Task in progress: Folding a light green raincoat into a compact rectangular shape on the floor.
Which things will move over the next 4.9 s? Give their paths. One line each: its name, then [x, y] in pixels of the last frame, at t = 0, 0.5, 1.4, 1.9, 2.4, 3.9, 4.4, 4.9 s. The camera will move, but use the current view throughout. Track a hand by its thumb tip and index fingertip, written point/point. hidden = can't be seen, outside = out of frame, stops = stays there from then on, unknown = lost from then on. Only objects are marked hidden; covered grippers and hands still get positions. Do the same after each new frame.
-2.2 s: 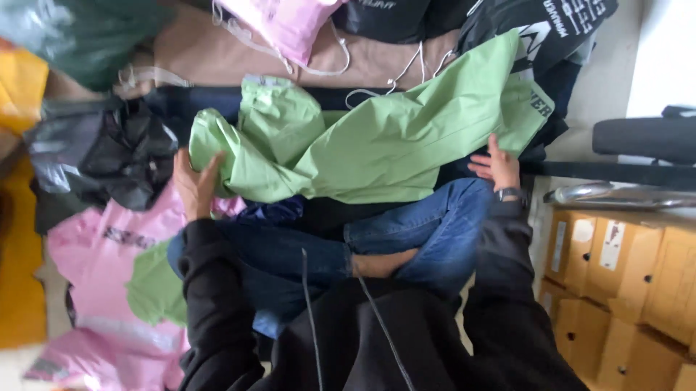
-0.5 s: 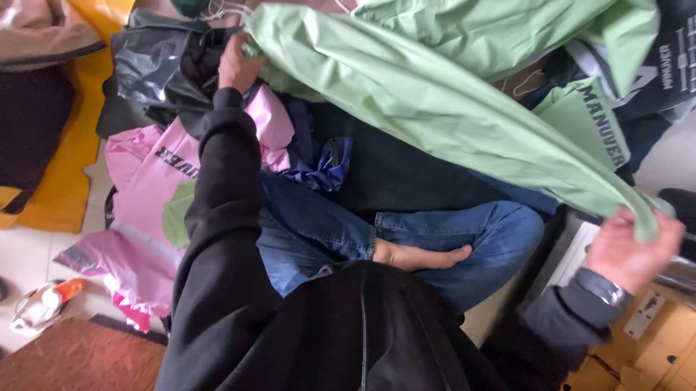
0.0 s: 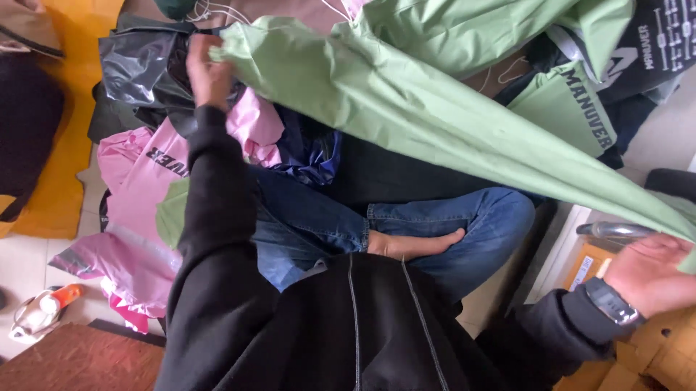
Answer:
light green rain pants: [419, 98] [378, 134] [282, 147] [277, 173] [325, 121] [288, 149] [338, 47] [316, 76]
left hand: [225, 72]/[220, 45] [131, 177]/[110, 153] [63, 197]/[48, 163] unknown
right hand: outside outside [495, 120]/[489, 131] [484, 139]/[478, 138] [675, 85]/[669, 65] [536, 96]/[534, 94] outside [631, 102]/[629, 102]

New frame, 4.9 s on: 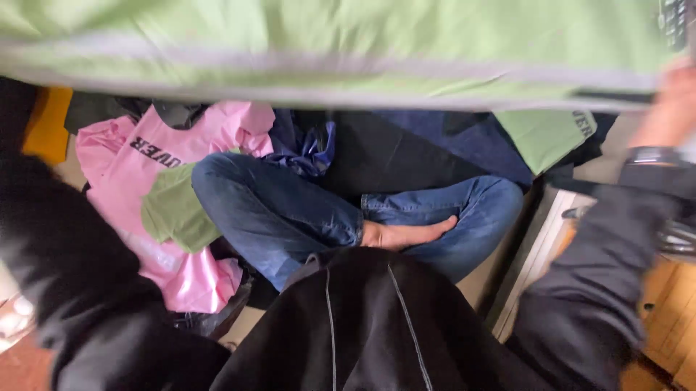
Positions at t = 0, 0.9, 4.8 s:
light green rain pants: [337, 43] [340, 91] [361, 57]
left hand: [12, 24]/[35, 17] [152, 90]/[126, 92] [184, 118]/[177, 104]
right hand: [639, 86]/[637, 86] [527, 166]/[532, 165] [582, 120]/[591, 95]

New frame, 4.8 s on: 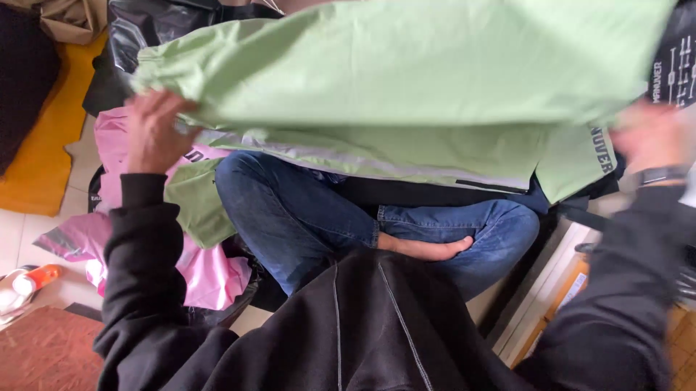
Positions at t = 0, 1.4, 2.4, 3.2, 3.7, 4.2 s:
light green rain pants: [381, 76] [367, 98] [360, 74] [381, 73] [382, 68] [366, 67]
left hand: [198, 124]/[193, 110] outside [290, 4]/[291, 5] [349, 41]/[349, 30] [323, 48]/[329, 35] [303, 37]/[307, 19]
right hand: [588, 156]/[600, 133] outside [573, 59]/[574, 63] [568, 88]/[569, 77] [568, 88]/[565, 88] [560, 83]/[555, 74]

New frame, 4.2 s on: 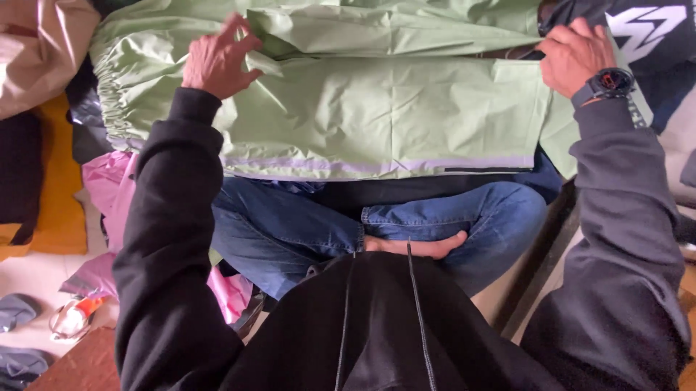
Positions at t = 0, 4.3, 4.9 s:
light green rain pants: [326, 81] [386, 107] [361, 118]
left hand: [254, 66]/[253, 48] [112, 53]/[74, 43] [142, 136]/[163, 136]
right hand: [548, 53]/[542, 43] outside [553, 180]/[566, 189]

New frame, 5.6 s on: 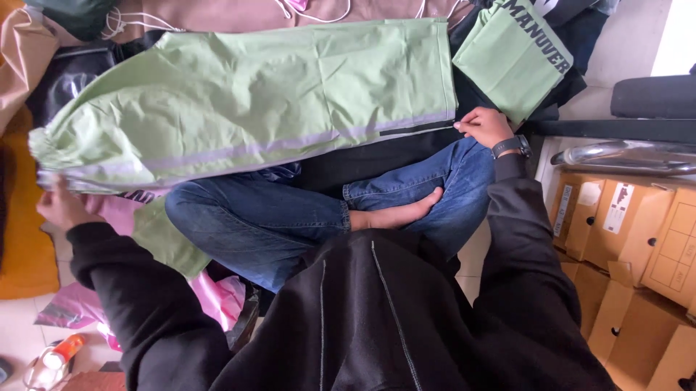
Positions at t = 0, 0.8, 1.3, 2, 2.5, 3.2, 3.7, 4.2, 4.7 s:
light green rain pants: [261, 100] [269, 90] [283, 92] [299, 88] [276, 93] [259, 81] [238, 99] stops
left hand: [55, 175]/[48, 184] [249, 53]/[247, 40] [286, 39]/[282, 37] [280, 34]/[271, 31] [193, 60]/[194, 47] [98, 167]/[118, 176] [73, 167]/[76, 175] [117, 171]/[93, 189] [148, 176]/[107, 185]
right hand: [459, 127]/[464, 126] [456, 112]/[462, 113] [446, 116]/[453, 117] [461, 99]/[467, 96] [450, 108]/[459, 109] [440, 88]/[440, 91] [429, 77]/[429, 76] [422, 96]/[423, 97] [422, 97]/[425, 99]

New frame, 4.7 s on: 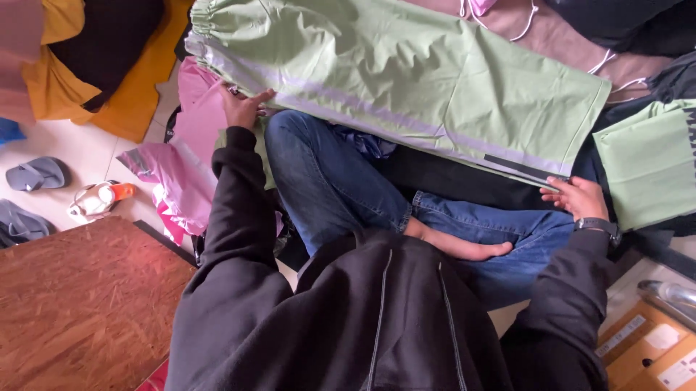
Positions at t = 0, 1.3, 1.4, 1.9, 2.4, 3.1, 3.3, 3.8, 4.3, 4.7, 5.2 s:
light green rain pants: [391, 76] [385, 61] [380, 57] [383, 56] [383, 63] [389, 65] [388, 67] [390, 66] [389, 70] [390, 75] [387, 50]
left hand: [271, 94]/[236, 80] [373, 73]/[363, 67] [367, 77]/[361, 66] [362, 79]/[375, 56] [415, 149]/[437, 140] [434, 157]/[434, 156] [433, 160]/[433, 158] [432, 156]/[437, 152] [430, 163]/[439, 156] [400, 62]/[411, 38] outside
right hand: [550, 181]/[550, 183] [509, 119]/[510, 110] [497, 93]/[498, 72] [494, 98]/[529, 73] [596, 114]/[615, 86] [507, 141]/[551, 116] [549, 133]/[576, 110] [571, 142]/[573, 136] [606, 123]/[617, 119] [605, 105]/[622, 89] [615, 93]/[626, 87]

